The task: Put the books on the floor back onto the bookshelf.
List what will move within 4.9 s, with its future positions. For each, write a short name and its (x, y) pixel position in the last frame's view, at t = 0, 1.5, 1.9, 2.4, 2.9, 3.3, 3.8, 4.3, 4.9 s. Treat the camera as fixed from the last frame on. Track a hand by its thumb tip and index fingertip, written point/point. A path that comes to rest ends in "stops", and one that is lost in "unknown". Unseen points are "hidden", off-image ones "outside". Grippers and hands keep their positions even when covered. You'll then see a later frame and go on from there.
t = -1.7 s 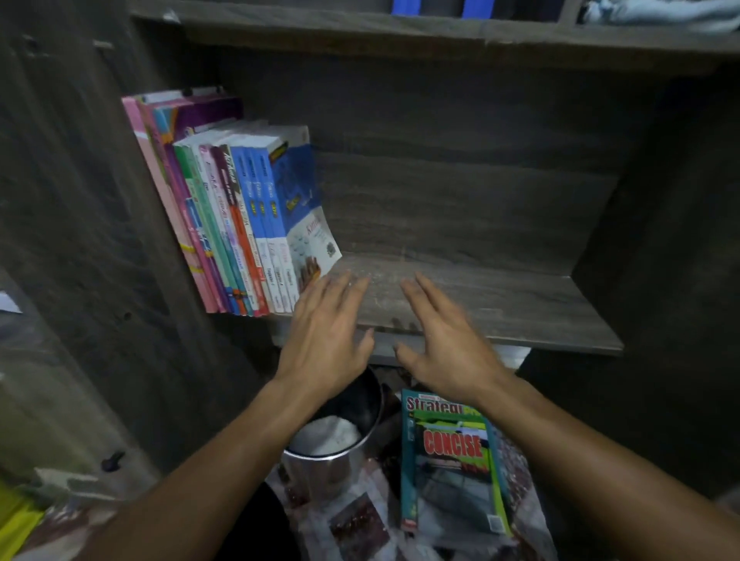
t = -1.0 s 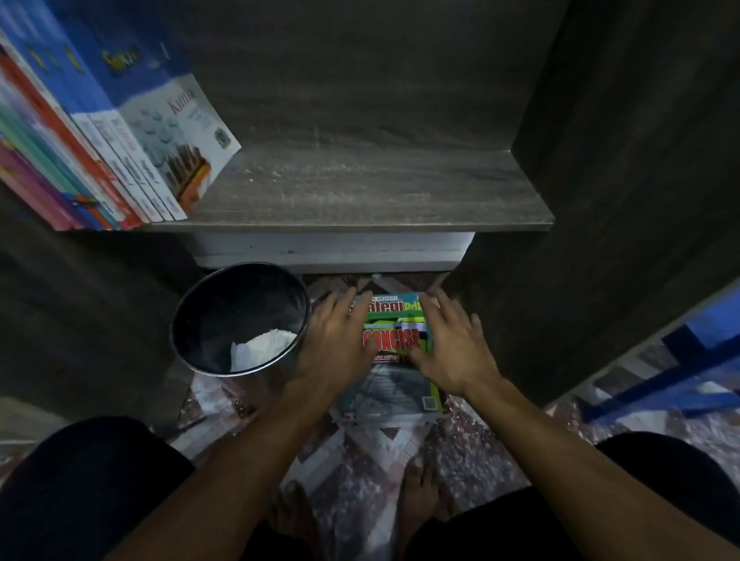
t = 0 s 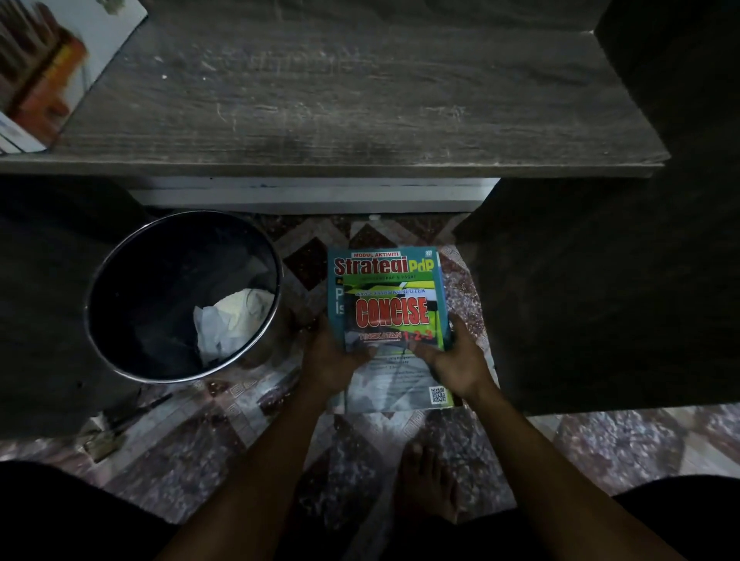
green and grey Concise book: (395, 347) (402, 347) (411, 347) (420, 429) (447, 442) (414, 136) (389, 130) (395, 138) outside
teal Strategi Pendidikan Islam book: (340, 312) (342, 316) (342, 316) (289, 378) (170, 308) (233, 58) (247, 59) (256, 34) (413, 147)
left hand: (371, 356)/(355, 323) (383, 349)/(378, 336) (383, 348)/(384, 338) (368, 408)/(358, 373) (326, 353)/(337, 314) (362, 132)/(353, 154) (351, 110)/(308, 139) (418, 161)/(297, 130) outside
right hand: (406, 344)/(426, 321) (421, 348)/(428, 334) (434, 349)/(451, 327) (456, 409)/(478, 349) (541, 411)/(575, 279) (467, 139)/(472, 91) (435, 137)/(445, 102) (437, 120)/(440, 96) (452, 157)/(446, 126)

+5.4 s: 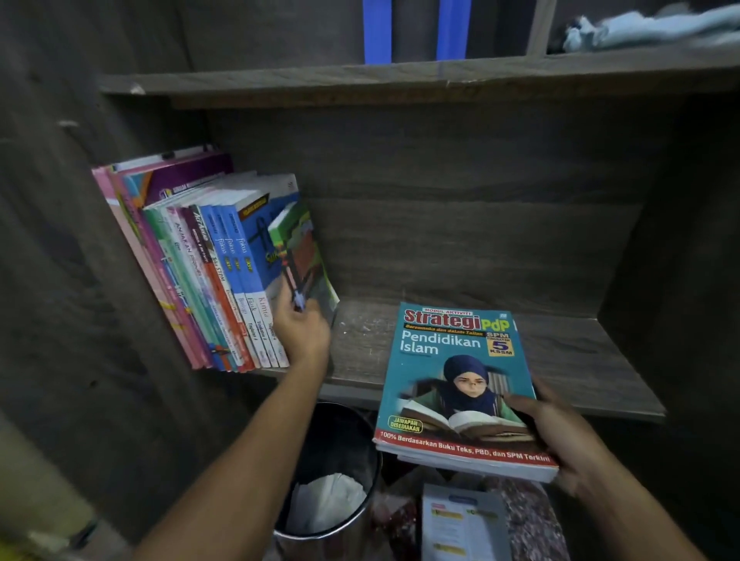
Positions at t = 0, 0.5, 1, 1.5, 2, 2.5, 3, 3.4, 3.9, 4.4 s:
green and grey Concise book: (301, 257) (300, 285) (308, 278) (308, 278) (308, 278) (308, 278) (308, 278) (308, 278) (308, 278) (297, 292)
teal Strategi Pendidikan Islam book: (460, 384) (460, 385) (460, 383) (453, 378) (400, 297) (315, 257) (303, 270) (304, 278) (265, 267) (163, 285)
blue and white Fokus Kimia book: hidden hidden hidden (539, 444) (471, 398) (460, 383) (460, 382) (455, 381) (414, 394) (414, 394)
left hand: (312, 302)/(291, 271) (300, 330)/(284, 336) (378, 336)/(359, 364) (404, 369)/(409, 367) (374, 305)/(374, 264) (311, 309)/(287, 277) (312, 325)/(289, 311) (296, 283)/(283, 273) (254, 278)/(249, 267) (149, 307)/(148, 275)
right hand: (500, 398)/(504, 371) (502, 399)/(505, 379) (502, 401)/(507, 378) (523, 376)/(507, 379) (520, 406)/(516, 379) (515, 400)/(515, 372) (511, 401)/(516, 376) (490, 379)/(524, 355) (347, 274)/(339, 261) (269, 250)/(263, 224)

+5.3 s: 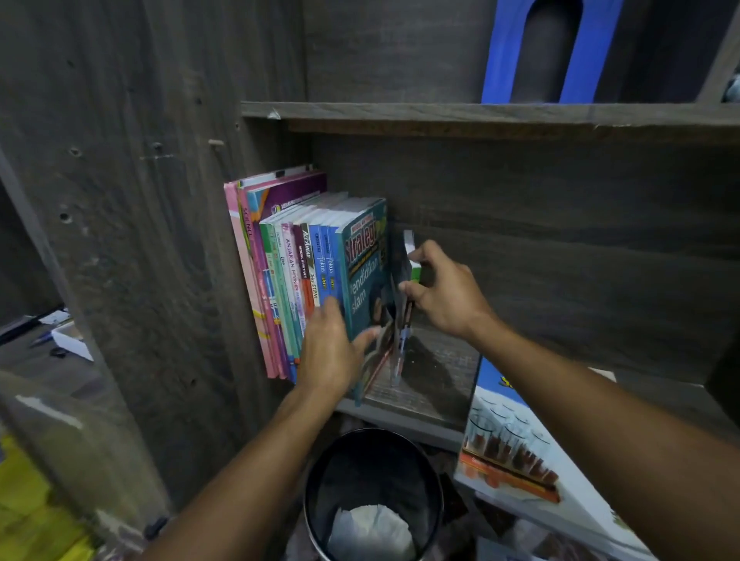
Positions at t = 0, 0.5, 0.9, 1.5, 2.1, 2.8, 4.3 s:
green and grey Concise book: (407, 307) (397, 307) (373, 311) (378, 316) (397, 302) stops
teal Strategi Pendidikan Islam book: (365, 295) (368, 288) (368, 257) stops
blue and white Fokus Kimia book: (526, 445) (526, 445) (526, 445) (526, 445) (526, 445) (567, 441) (569, 427)
left hand: (373, 328)/(347, 307) (371, 339)/(349, 354) (369, 339)/(354, 349) (359, 316)/(352, 313) (403, 324)/(396, 302) (510, 434)/(490, 400) (528, 401)/(539, 394)
right hand: (401, 281)/(412, 265) (391, 277)/(398, 262) (366, 286)/(361, 252) (371, 289)/(365, 250) (443, 325)/(444, 268) (601, 472)/(623, 421) (612, 465)/(607, 457)

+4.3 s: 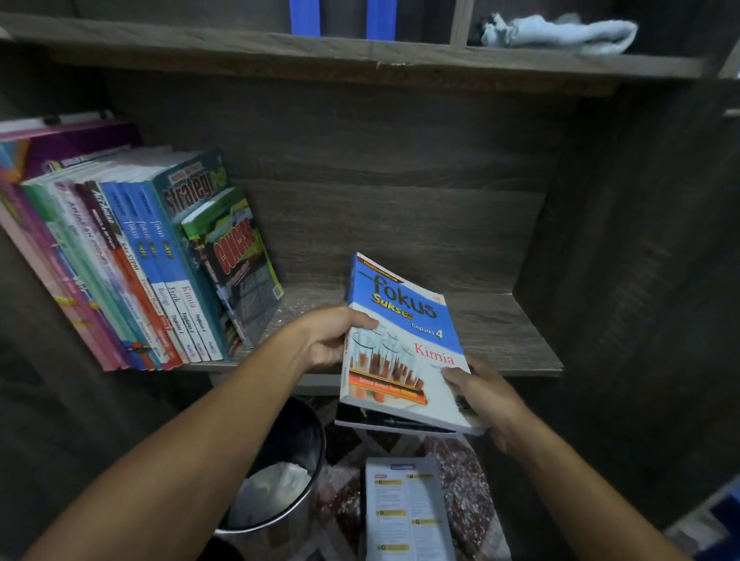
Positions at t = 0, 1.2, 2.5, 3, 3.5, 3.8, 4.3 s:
green and grey Concise book: (237, 266) (237, 266) (249, 285) (254, 252) (316, 248) (308, 254) (294, 263)
blue and white Fokus Kimia book: (402, 345) (287, 305) (37, 401) (19, 396) (173, 263) (187, 266) (184, 242)
left hand: (374, 332)/(385, 324) (257, 298)/(276, 268) (58, 405)/(42, 337) (76, 392)/(60, 316) (241, 282)/(220, 226) (252, 283)/(236, 231) (218, 262)/(176, 209)
right hand: (441, 367)/(440, 362) (349, 323)/(347, 303) (193, 241)/(188, 216) (256, 225)/(254, 210) (325, 226)/(309, 217) (317, 224)/(309, 220) (320, 226)/(304, 215)

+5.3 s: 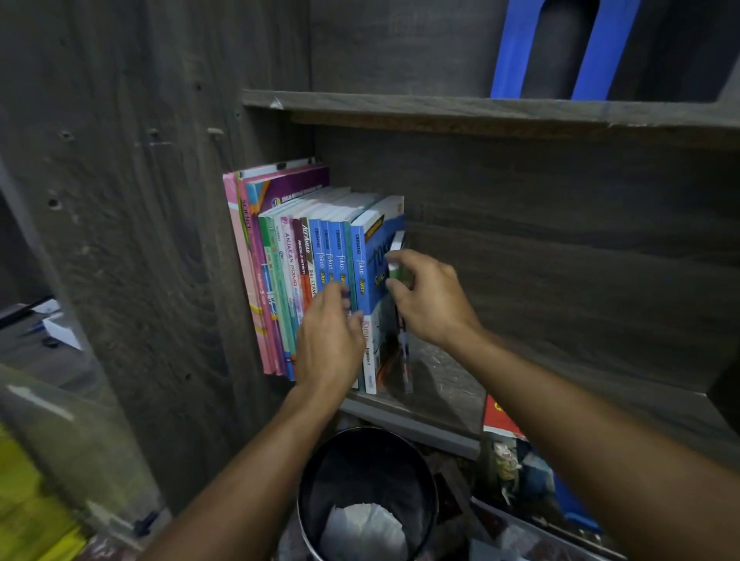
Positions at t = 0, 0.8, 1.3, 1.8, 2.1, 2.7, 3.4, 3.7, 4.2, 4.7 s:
green and grey Concise book: (401, 324) (400, 325) (400, 325) (397, 328) (430, 289) (441, 313) (408, 302) (397, 297) stops
teal Strategi Pendidikan Islam book: (350, 272) (357, 292) (356, 300) (304, 336) (365, 335) (396, 300) (375, 282) stops
blue and white Fokus Kimia book: (375, 291) (375, 301) (376, 301) (360, 304) stops
left hand: (362, 311)/(351, 292) (363, 256)/(345, 225) (356, 260)/(347, 240) (283, 265)/(298, 240) (324, 257)/(331, 251) (398, 261)/(367, 252) (388, 368)/(358, 350) (373, 361)/(349, 346) (366, 354)/(348, 348) (372, 353)/(349, 349)
right hand: (390, 278)/(385, 254) (374, 235)/(377, 209) (382, 272)/(384, 213) (377, 281)/(377, 253) (439, 275)/(433, 255) (452, 286)/(453, 260) (402, 354)/(401, 352) (379, 348)/(377, 338) (388, 365)/(386, 333) (389, 368)/(389, 332)

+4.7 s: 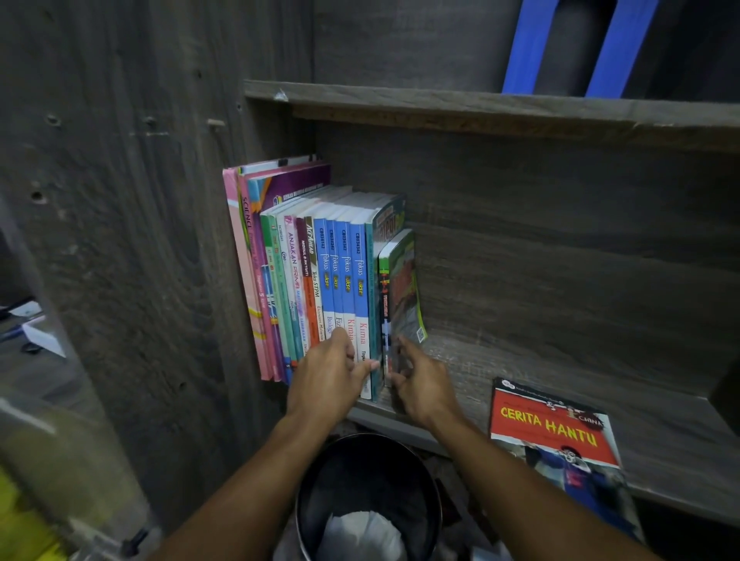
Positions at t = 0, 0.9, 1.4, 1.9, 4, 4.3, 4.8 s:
green and grey Concise book: (401, 301) (387, 290) stops
red and black Cerita Hantu book: (558, 463) (558, 463) (560, 467) (552, 467) (409, 295) (409, 293) (408, 303)
left hand: (376, 358)/(352, 355) (464, 421)/(456, 364) (527, 466)/(507, 433) (524, 456)/(512, 439) (421, 347)/(390, 294) (419, 346)/(396, 293) (468, 411)/(453, 347)
right hand: (393, 373)/(392, 336) (522, 444)/(533, 364) (607, 498)/(624, 459) (604, 495)/(610, 455) (403, 340)/(384, 340) (403, 364)/(396, 324) (494, 437)/(501, 360)

